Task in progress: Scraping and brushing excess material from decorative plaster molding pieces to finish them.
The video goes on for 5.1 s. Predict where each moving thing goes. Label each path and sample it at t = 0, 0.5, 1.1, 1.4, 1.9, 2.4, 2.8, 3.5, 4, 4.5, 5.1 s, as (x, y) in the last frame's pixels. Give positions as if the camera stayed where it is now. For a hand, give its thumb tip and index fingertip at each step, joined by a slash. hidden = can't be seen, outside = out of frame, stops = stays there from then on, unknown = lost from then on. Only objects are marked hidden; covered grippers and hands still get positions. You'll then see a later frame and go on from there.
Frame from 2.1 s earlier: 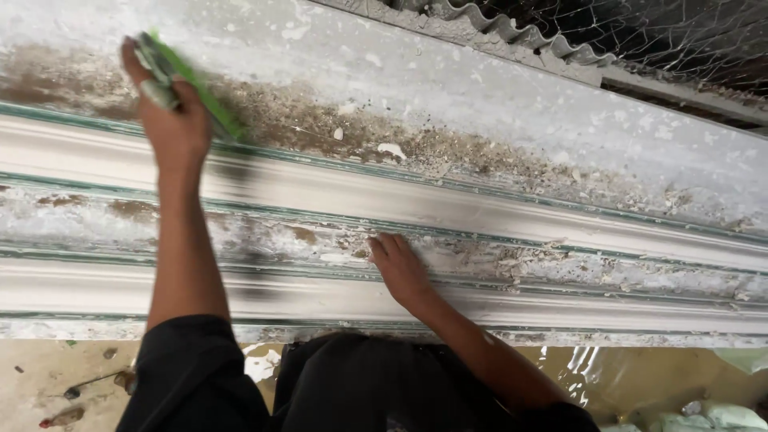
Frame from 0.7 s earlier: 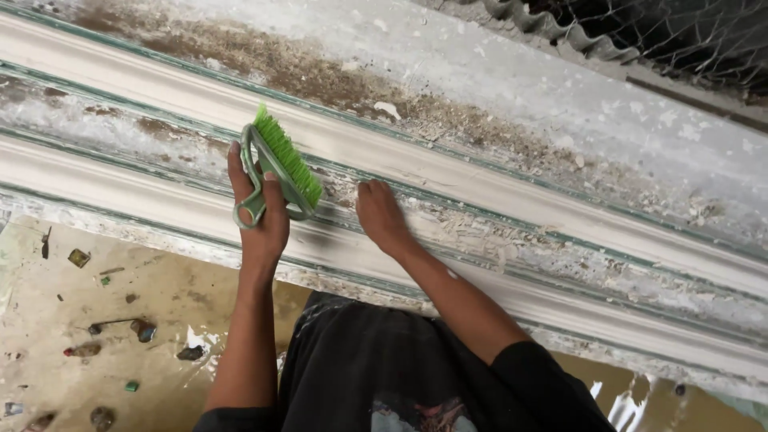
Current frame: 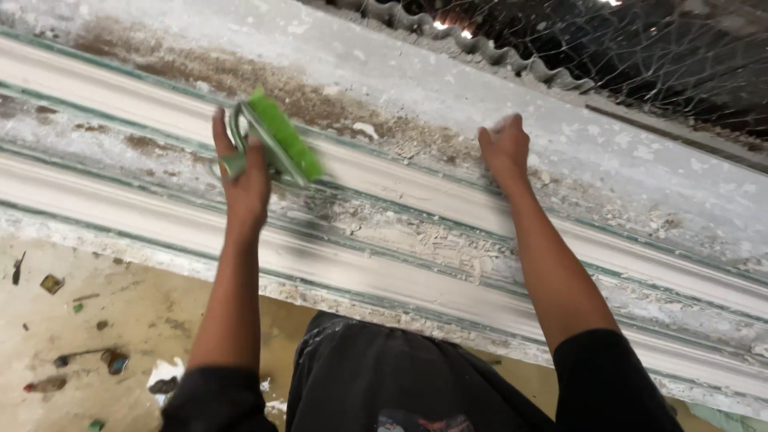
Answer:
green hand brush: (271, 142) (465, 163) (570, 155) (275, 90) (414, 195) (474, 278) (450, 296) (398, 333) (179, 297) (494, 379) (552, 431)
left hand: (251, 138)/(215, 114) (462, 144)/(455, 156) (561, 165)/(568, 139) (284, 104)/(267, 83) (403, 220)/(400, 186) (459, 262)/(447, 233) (435, 280)/(419, 248) (379, 348)/(375, 322) (192, 310)/(201, 293) (471, 389)/(466, 355) (535, 427)/(528, 390)
right hand: (481, 129)/(501, 125) (565, 199)/(569, 211) (583, 194)/(586, 205) (594, 206)/(597, 192) (551, 251)/(557, 244) (500, 272)/(519, 257) (503, 300)/(518, 301) (496, 357)/(476, 350) (533, 375)/(516, 365) (567, 371)/(547, 369) (554, 388)/(551, 375)

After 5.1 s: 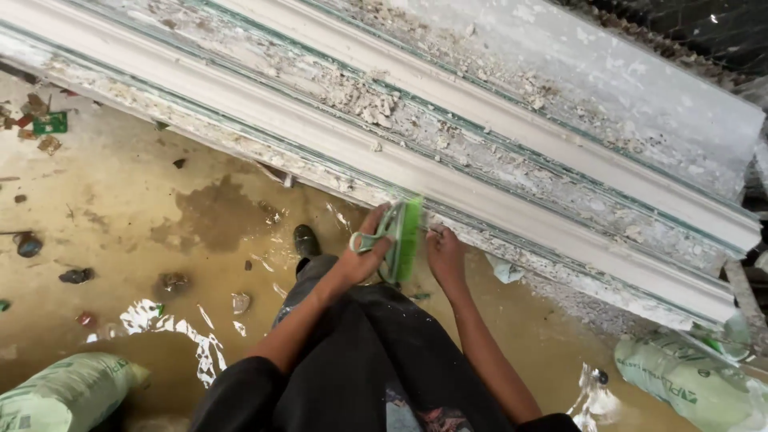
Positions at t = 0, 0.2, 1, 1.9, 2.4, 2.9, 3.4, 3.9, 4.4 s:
green hand brush: (400, 240) (285, 188) (239, 147) (379, 111) (420, 114) (334, 87) (304, 37) (352, 7) (465, 53)
left hand: (384, 235)/(380, 199) (276, 199)/(250, 169) (226, 155)/(211, 125) (359, 103)/(359, 111) (413, 129)/(405, 113) (341, 89)/(332, 77) (315, 45)/(305, 31) (342, 31)/(343, 15) (450, 32)/(447, 21)
right hand: (429, 233)/(431, 227) (374, 215)/(379, 198) (334, 192)/(345, 184) (401, 241)/(409, 247) (428, 239)/(433, 245) (547, 242)/(546, 251) (561, 212)/(553, 215) (511, 156)/(515, 159) (501, 161)/(519, 149)

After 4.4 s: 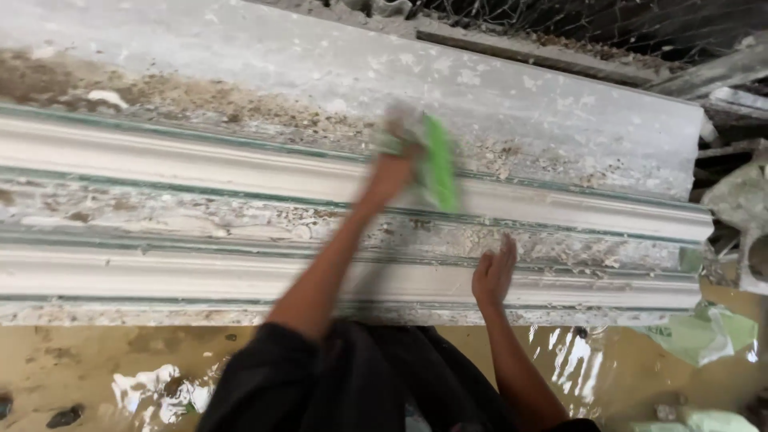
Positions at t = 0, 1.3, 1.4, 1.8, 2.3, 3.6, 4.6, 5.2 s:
green hand brush: (430, 160) (559, 129) (459, 121) (640, 220) (477, 228) (494, 290) (369, 333) (536, 320)
left hand: (409, 145)/(399, 122) (546, 126)/(528, 101) (461, 132)/(441, 122) (622, 200)/(613, 182) (475, 228)/(461, 214) (487, 289)/(472, 260) (376, 358)/(338, 334) (527, 337)/(510, 314)
right hand: (489, 251)/(504, 234) (626, 190)/(623, 191) (631, 188)/(627, 182) (646, 192)/(645, 175) (642, 236)/(639, 238) (551, 324)/(545, 326) (578, 329)/(555, 326) (627, 327)/(598, 325)

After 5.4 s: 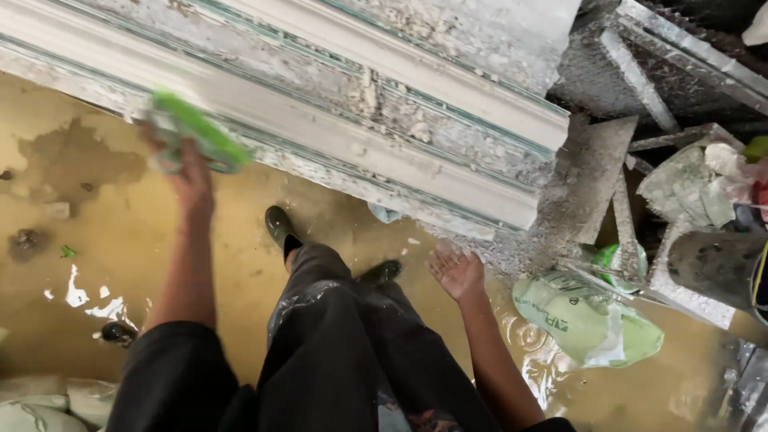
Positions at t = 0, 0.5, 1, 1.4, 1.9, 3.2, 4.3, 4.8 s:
green hand brush: (198, 134) (353, 179) (424, 253) (278, 208) (230, 203) (251, 207) (231, 195) (213, 184)
left hand: (217, 151)/(186, 129) (340, 200)/(325, 175) (410, 250)/(403, 220) (261, 214)/(237, 188) (217, 207)/(192, 181) (242, 211)/(218, 185) (218, 200)/(184, 173) (202, 191)/(173, 163)
right hand: (472, 250)/(447, 242) (526, 267)/(504, 258) (474, 239)/(475, 242) (384, 184)/(381, 170) (369, 180)/(361, 176) (383, 190)/(380, 185) (342, 175)/(348, 178) (311, 163)/(307, 159)

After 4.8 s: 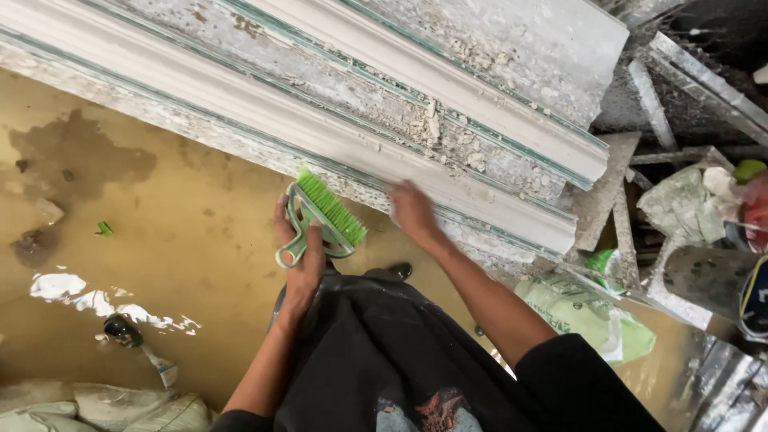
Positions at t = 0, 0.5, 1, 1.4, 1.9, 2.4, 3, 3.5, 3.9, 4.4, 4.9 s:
green hand brush: (320, 217) (262, 163) (328, 105) (467, 191) (387, 114) (360, 101) (307, 105) (404, 127) (579, 248) (485, 239) (482, 235)
left hand: (313, 224)/(282, 197) (259, 172)/(223, 148) (324, 115)/(295, 81) (455, 172)/(447, 147) (361, 111)/(358, 83) (368, 102)/(366, 87) (321, 99)/(322, 95) (404, 141)/(396, 117) (568, 235)/(568, 207) (479, 246)/(463, 223) (491, 246)/(470, 222)
right hand: (389, 192)/(385, 188) (419, 187)/(423, 194) (472, 234)/(467, 248) (492, 198)/(505, 186) (483, 189)/(503, 180) (486, 193)/(508, 188) (529, 228)/(553, 221) (570, 237)/(587, 232) (582, 229)/(570, 224) (594, 275)/(565, 273) (589, 282)/(571, 275)

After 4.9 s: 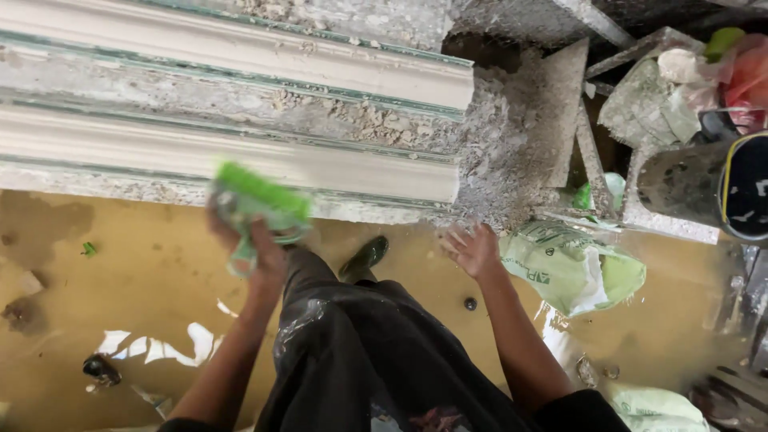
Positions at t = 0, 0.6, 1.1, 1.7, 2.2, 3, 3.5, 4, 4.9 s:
green hand brush: (257, 209) (339, 165) (454, 200) (398, 147) (255, 119) (163, 108) (160, 64) (135, 29) (346, 8)
left hand: (271, 219)/(238, 197) (319, 189)/(294, 155) (434, 183)/(422, 160) (380, 140)/(365, 106) (243, 137)/(228, 116) (142, 115)/(95, 95) (145, 69)/(97, 43) (146, 25)/(119, 26) (327, 4)/outside
right hand: (480, 222)/(468, 219) (490, 211)/(487, 217) (473, 159)/(474, 156) (458, 131)/(453, 133) (447, 126)/(457, 120) (306, 135)/(299, 124) (316, 136)/(313, 124) (451, 54)/(452, 54) (384, 19)/(385, 5)

